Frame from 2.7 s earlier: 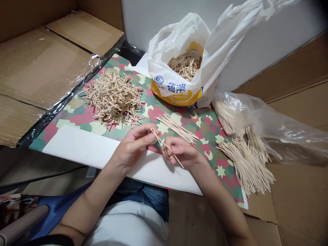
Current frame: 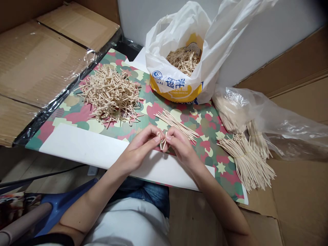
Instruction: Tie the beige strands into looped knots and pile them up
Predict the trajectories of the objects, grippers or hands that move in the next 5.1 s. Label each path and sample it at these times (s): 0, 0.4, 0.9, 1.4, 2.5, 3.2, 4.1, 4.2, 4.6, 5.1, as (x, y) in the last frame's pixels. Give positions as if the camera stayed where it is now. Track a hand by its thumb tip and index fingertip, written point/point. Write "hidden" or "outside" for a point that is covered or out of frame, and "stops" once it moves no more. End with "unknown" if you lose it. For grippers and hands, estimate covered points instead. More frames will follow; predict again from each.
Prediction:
beige strand: (163, 143) (164, 158) (159, 144) (151, 154) (147, 162) (152, 158) (152, 158) (152, 157) (152, 154) (152, 153)
left hand: (163, 138)/(163, 143) (161, 159)/(164, 160) (159, 147)/(161, 148) (150, 153)/(150, 153) (147, 164)/(147, 165) (146, 162)/(151, 154) (149, 159)/(149, 158) (150, 158)/(149, 158) (149, 156)/(150, 159) (150, 154)/(143, 160)
right hand: (166, 136)/(167, 142) (164, 154)/(167, 156) (162, 146)/(162, 149) (156, 158)/(153, 163) (149, 163)/(153, 170) (152, 157)/(158, 161) (153, 155)/(158, 158) (153, 155)/(159, 158) (155, 153)/(157, 151) (159, 157)/(161, 160)

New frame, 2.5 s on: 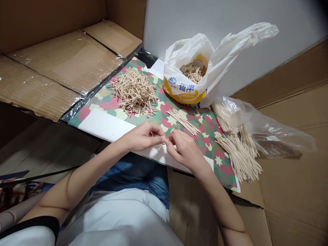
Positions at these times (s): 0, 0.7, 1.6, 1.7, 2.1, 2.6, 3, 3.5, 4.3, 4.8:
beige strand: (166, 140) (170, 137) (170, 137) (170, 137) (170, 134) (171, 133) (172, 134) (173, 141) (180, 141) (178, 142)
left hand: (167, 140)/(165, 144) (167, 138)/(169, 134) (168, 137)/(168, 137) (169, 137)/(168, 137) (168, 135)/(168, 139) (169, 134)/(164, 138) (170, 134)/(168, 139) (175, 138)/(173, 141) (180, 134)/(179, 137) (187, 147)/(182, 144)
right hand: (168, 141)/(170, 146) (170, 136)/(174, 141) (171, 135)/(174, 139) (170, 136)/(175, 139) (172, 134)/(174, 132) (177, 135)/(181, 134) (172, 138)/(174, 139) (176, 143)/(177, 149) (184, 145)/(184, 148) (185, 146)/(184, 150)

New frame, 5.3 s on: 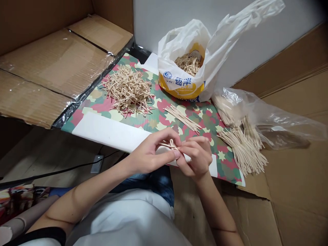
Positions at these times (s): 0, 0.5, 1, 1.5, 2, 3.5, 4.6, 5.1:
beige strand: (172, 146) (171, 158) (170, 163) (169, 170) (172, 167) hidden hidden hidden
beige strand: hidden hidden hidden hidden hidden hidden (183, 133) (176, 128)
left hand: (182, 153)/(181, 148) (176, 164)/(171, 157) (169, 158)/(171, 162) (169, 169)/(166, 175) (170, 162)/(164, 172) (125, 87)/(122, 78) (172, 122)/(173, 126) (171, 125)/(172, 132)
right hand: (180, 150)/(179, 153) (178, 157)/(178, 162) (172, 162)/(174, 160) (172, 173)/(178, 179) (178, 171)/(189, 181) (188, 113)/(188, 117) (184, 133)/(187, 134) (180, 130)/(183, 133)

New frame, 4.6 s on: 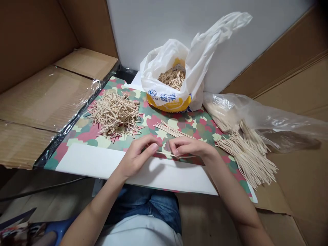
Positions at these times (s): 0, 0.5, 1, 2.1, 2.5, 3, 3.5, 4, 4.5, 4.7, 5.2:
beige strand: (174, 155) (166, 150) (165, 152) (162, 152) (161, 151) (161, 151) (160, 147) (161, 144) (160, 145) (160, 150) (161, 145)
left hand: (159, 146)/(162, 149) (159, 149)/(161, 157) (157, 149)/(165, 152) (161, 152)/(164, 151) (159, 150)/(162, 150) (159, 150)/(160, 151) (153, 148)/(153, 148) (155, 145)/(155, 146) (153, 145)/(153, 146) (156, 147)/(156, 148) (147, 142)/(147, 143)
right hand: (175, 154)/(179, 155) (170, 153)/(174, 155) (172, 155)/(174, 156) (164, 154)/(164, 160) (163, 155)/(161, 159) (163, 154)/(161, 159) (171, 149)/(169, 153) (168, 142)/(168, 147) (169, 145)/(170, 148) (169, 145)/(169, 149) (174, 150)/(174, 151)

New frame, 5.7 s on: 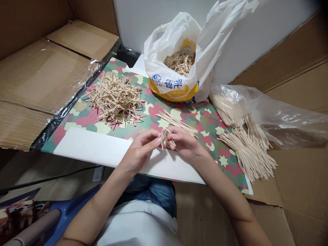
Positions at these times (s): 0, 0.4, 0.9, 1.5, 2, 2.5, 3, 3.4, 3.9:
beige strand: (165, 135) (164, 138) (165, 144) (164, 144) (163, 142) (164, 142) (164, 145) (166, 142) (167, 144)
left hand: (164, 139)/(163, 141) (164, 143)/(165, 147) (165, 148)/(165, 152) (163, 145)/(164, 149) (162, 144)/(162, 146) (162, 147)/(161, 147) (165, 144)/(163, 149) (165, 143)/(164, 141) (166, 145)/(165, 146)
right hand: (170, 136)/(171, 140) (166, 139)/(167, 143) (166, 143)/(167, 147) (166, 143)/(169, 146) (166, 146)/(167, 153) (165, 145)/(169, 151) (166, 146)/(169, 152) (168, 144)/(172, 148) (167, 143)/(171, 146)

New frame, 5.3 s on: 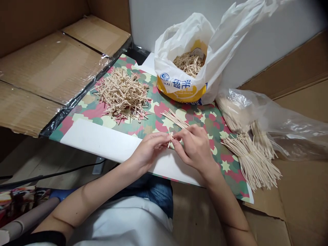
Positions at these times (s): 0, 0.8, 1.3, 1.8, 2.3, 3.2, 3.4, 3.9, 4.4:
beige strand: (171, 139) (171, 139) (167, 141) (170, 136) (167, 139) (167, 145) (167, 145) (166, 152) (164, 157)
left hand: (172, 139)/(169, 144) (173, 138)/(170, 144) (169, 135)/(166, 138) (171, 131)/(175, 132) (174, 144)/(170, 141) (163, 149)/(163, 148) (163, 149)/(162, 149) (159, 153)/(158, 157) (152, 160)/(152, 164)
right hand: (175, 140)/(175, 140) (175, 142)/(175, 148) (173, 143)/(173, 149) (175, 141)/(176, 145) (175, 143)/(175, 147) (170, 146)/(172, 150) (169, 147)/(171, 153) (173, 153)/(177, 163) (172, 157)/(180, 167)

